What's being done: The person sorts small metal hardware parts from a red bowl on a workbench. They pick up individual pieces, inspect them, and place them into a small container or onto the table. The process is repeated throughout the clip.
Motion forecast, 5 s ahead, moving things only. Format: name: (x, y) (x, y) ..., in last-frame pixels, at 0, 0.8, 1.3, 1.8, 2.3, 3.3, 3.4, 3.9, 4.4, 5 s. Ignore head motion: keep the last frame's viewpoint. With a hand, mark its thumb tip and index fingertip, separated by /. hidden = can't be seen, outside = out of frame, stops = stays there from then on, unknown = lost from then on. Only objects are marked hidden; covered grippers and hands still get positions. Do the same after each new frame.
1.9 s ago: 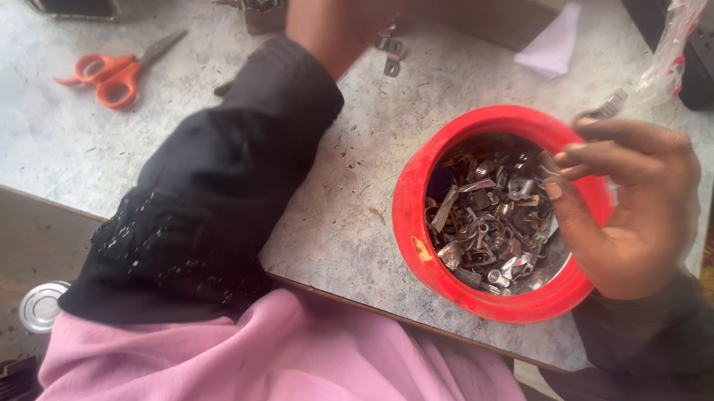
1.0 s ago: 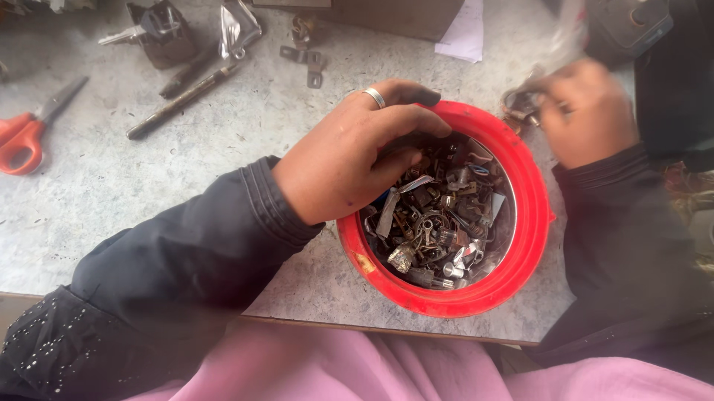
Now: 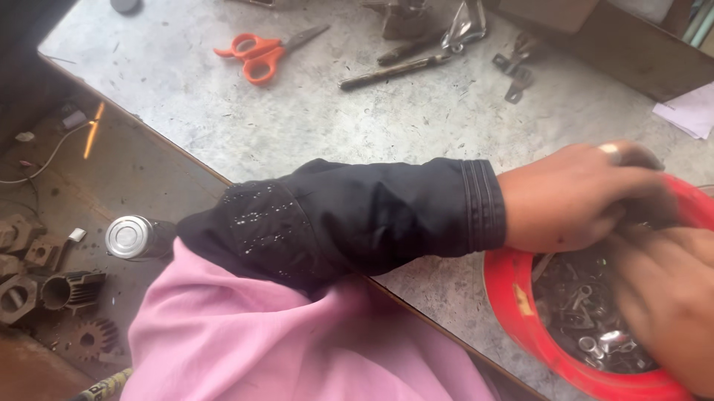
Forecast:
crumpled silver scrap: hidden hidden hidden (675, 271) (665, 269) (669, 252) (637, 235) hidden hidden hidden
left hand: (617, 211)/(675, 202) (602, 226)/(667, 187) (641, 223)/(675, 188) (632, 271)/(671, 228) (634, 275)/(671, 248) (663, 218)/(674, 192) (663, 204)/(678, 178) (633, 214)/(661, 189) (632, 223)/(647, 210) (633, 218)/(656, 205)
right hand: (619, 275)/(608, 235) (678, 300)/(655, 263) (626, 299)/(623, 259) (665, 281)/outside (660, 282)/outside (673, 271)/(703, 243) (665, 273)/(691, 241) (632, 312)/(626, 282) (640, 286)/(656, 263) (620, 312)/(618, 280)

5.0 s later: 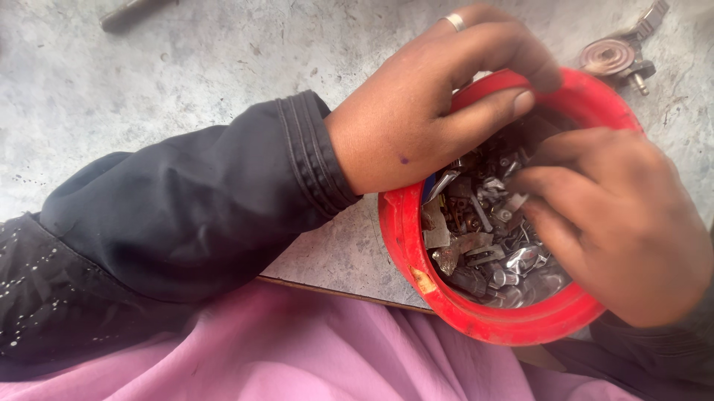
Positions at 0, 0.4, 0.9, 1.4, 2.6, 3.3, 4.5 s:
shiny metal ring clamp: hidden (585, 171) (561, 137) (513, 135) (465, 160) hidden hidden
small round metal cap: hidden hidden hidden hidden (546, 164) (527, 131) hidden
left hand: (519, 102)/(541, 78) (535, 181)/(528, 144) (515, 140)/(511, 111) (499, 125)/(507, 86) (511, 194)/(545, 142) (484, 150)/(512, 114) (488, 114)/(542, 92)
right hand: (528, 206)/(520, 174) (578, 178)/(608, 150) (599, 163)/(627, 118) (514, 209)/(519, 169) (584, 187)/(618, 172) (551, 201)/(556, 176) (503, 245)/(480, 215)

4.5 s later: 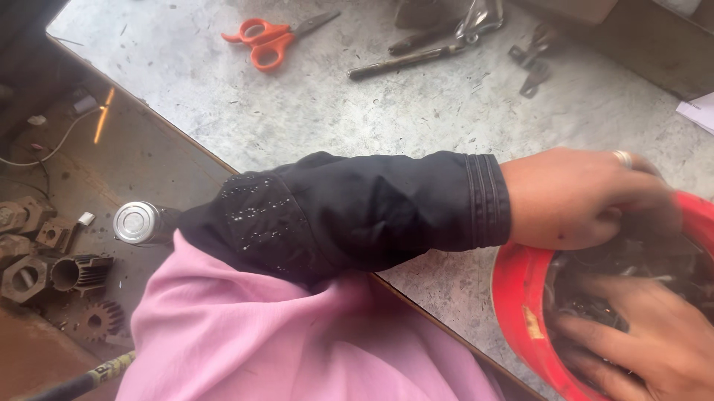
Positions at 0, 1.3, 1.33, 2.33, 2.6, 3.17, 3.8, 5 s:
red bowl of metal parts: (625, 306) (611, 324) (611, 324) (606, 321) (604, 319) (604, 336) (612, 337) (617, 324)
black electrical plug: hidden hidden hidden (669, 292) (670, 277) outside outside hidden
left hand: (611, 224)/(673, 221) (615, 243)/(672, 246) (616, 242)/(673, 245) (615, 236)/(664, 241) (612, 235)/(664, 242) (621, 252)/(655, 254) (656, 262)/(707, 219) outside
right hand: (589, 358)/(571, 317) (568, 380)/(558, 305) (568, 379)/(559, 304) (657, 305)/(658, 263) (655, 295)/(664, 263) outside outside outside

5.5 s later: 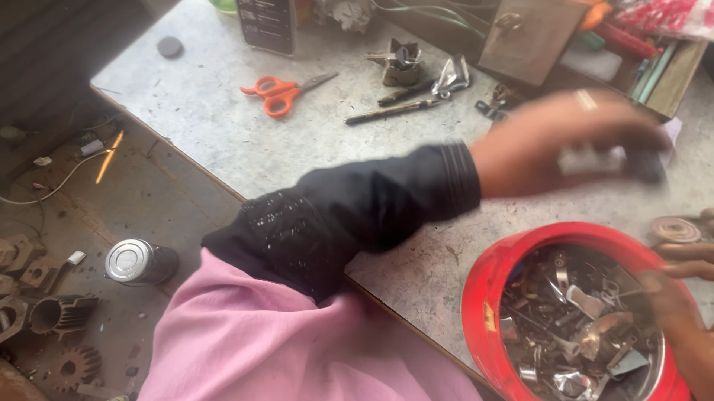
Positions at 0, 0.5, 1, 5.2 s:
black electrical plug: (630, 165) (677, 252) (671, 215) (674, 231)
left hand: (606, 171)/(642, 136) (610, 248)/(650, 224) (578, 143)/(603, 119) outside
right hand: (648, 272)/(662, 248) (644, 260)/(653, 226) (663, 222)/(665, 202) (633, 280)/(641, 255)

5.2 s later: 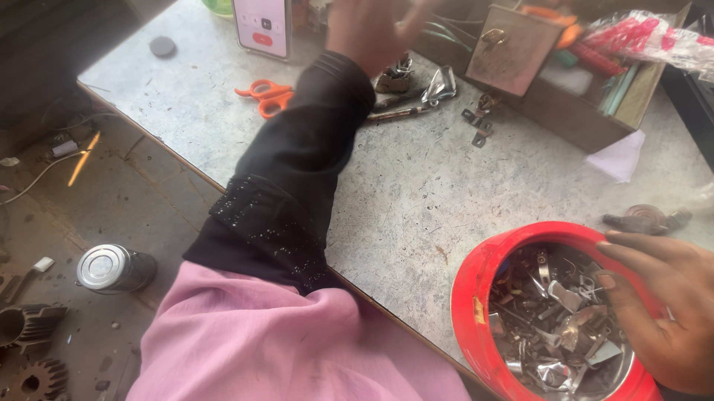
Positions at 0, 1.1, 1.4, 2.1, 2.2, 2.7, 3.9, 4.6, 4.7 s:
red bowl of metal parts: (560, 323) (563, 335) (564, 338) (560, 331) stops
cylindrical metal connector: hidden hidden hidden (556, 335) (553, 337) (570, 313) hidden hidden hidden
left hand: (454, 9)/(427, 2) (536, 250)/(587, 247) (536, 255)/(589, 252) (553, 293)/(595, 274) (550, 302)/(596, 274) (565, 322)/(602, 294) (473, 74)/(480, 69) (478, 77)/(482, 60) (478, 78)/(483, 59)
right hand: (604, 276)/(611, 252) (561, 373)/(534, 326) (550, 365)/(534, 322) (559, 352)/(564, 324) (570, 353)/(569, 326) (590, 342)/(586, 322) (571, 333)/(588, 295) (569, 333)/(581, 296) (569, 333)/(580, 297)

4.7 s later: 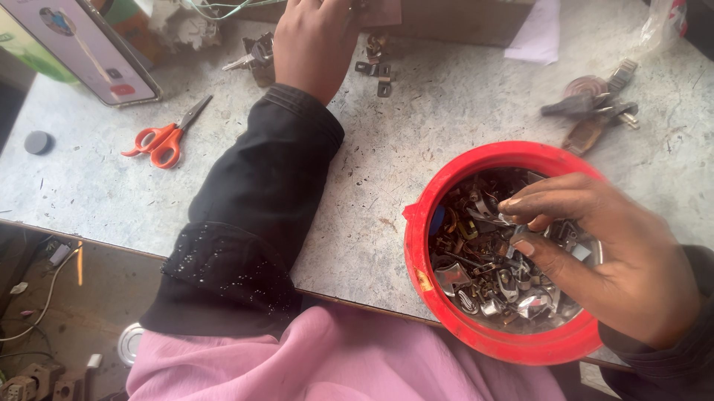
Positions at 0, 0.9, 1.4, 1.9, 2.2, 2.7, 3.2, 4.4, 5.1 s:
cylindrical metal connector: hidden (471, 113) (526, 217) (527, 212) (524, 211) (522, 217) (529, 224) stops
small flat metal strip: (517, 238) (518, 216) (548, 219) (551, 212) (549, 208) (544, 219) (553, 230) (541, 229) (542, 220)
left hand: (356, 15)/outside (461, 122)/(469, 95) (499, 222)/(516, 201) (506, 227)/(519, 201) (503, 226)/(512, 199) (504, 235)/(512, 207) (509, 238)/(522, 211) (506, 242)/(512, 207) (503, 248)/(520, 220)
right hand: (528, 247)/(523, 207) (551, 238)/(564, 181) (550, 239)/(548, 205) (569, 229)/(568, 199) (559, 233)/(566, 192) (559, 233)/(559, 204) (576, 237)/(569, 221) (554, 246)/(548, 219) (551, 249)/(545, 221)

